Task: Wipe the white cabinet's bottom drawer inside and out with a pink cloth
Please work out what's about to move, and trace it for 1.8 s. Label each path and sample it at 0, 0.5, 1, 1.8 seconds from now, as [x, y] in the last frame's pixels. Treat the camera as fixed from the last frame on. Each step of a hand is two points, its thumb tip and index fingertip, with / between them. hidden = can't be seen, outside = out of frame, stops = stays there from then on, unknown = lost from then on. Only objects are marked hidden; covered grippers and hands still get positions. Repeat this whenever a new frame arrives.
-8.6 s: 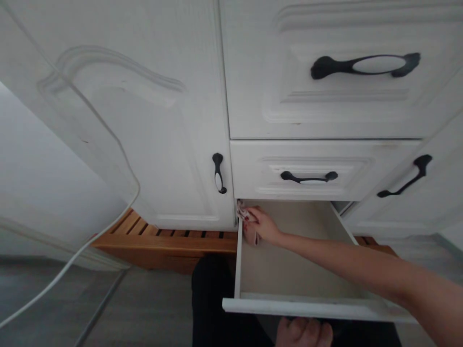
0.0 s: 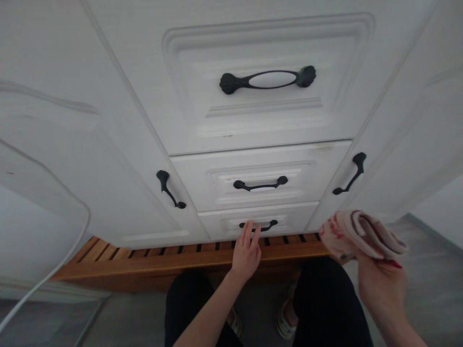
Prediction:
pink cloth: [360, 238] [265, 218] [201, 228] [286, 244]
right hand: [345, 237]/[353, 223] [272, 225]/[261, 211] [199, 229]/[193, 227] [297, 246]/[284, 239]

